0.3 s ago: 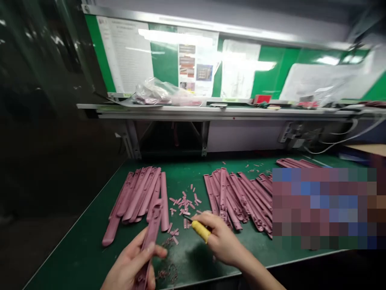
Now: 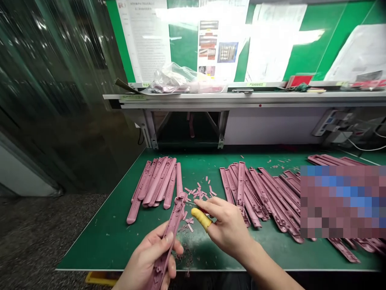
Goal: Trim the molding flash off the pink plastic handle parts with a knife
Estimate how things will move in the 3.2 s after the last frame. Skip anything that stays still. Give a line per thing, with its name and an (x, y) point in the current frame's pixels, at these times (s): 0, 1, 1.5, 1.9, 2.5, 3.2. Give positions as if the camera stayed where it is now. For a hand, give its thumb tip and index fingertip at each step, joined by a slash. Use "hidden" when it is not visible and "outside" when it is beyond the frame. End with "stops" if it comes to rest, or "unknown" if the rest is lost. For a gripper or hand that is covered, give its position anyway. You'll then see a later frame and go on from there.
pink plastic handle part: (167, 246) (168, 246) (135, 241) (119, 221) (144, 236) (169, 250)
small trimming knife: (194, 205) (206, 219) (193, 214) (190, 225) (193, 202) (187, 200)
left hand: (177, 230)/(181, 222) (178, 246)/(179, 223) (158, 247)/(171, 223) (139, 233)/(166, 216) unknown
right hand: (197, 214)/(193, 204) (204, 226)/(202, 238) (188, 251)/(195, 222) (184, 234)/(200, 228) (197, 213)/(190, 212) (178, 216)/(195, 213)

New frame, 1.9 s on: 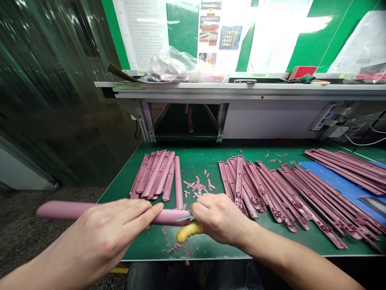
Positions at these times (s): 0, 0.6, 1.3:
pink plastic handle part: (115, 214) (142, 228) (168, 242)
small trimming knife: (189, 217) (192, 195) (186, 193)
right hand: (183, 226)/(199, 220) (197, 206)/(190, 205) (177, 209)/(194, 205)

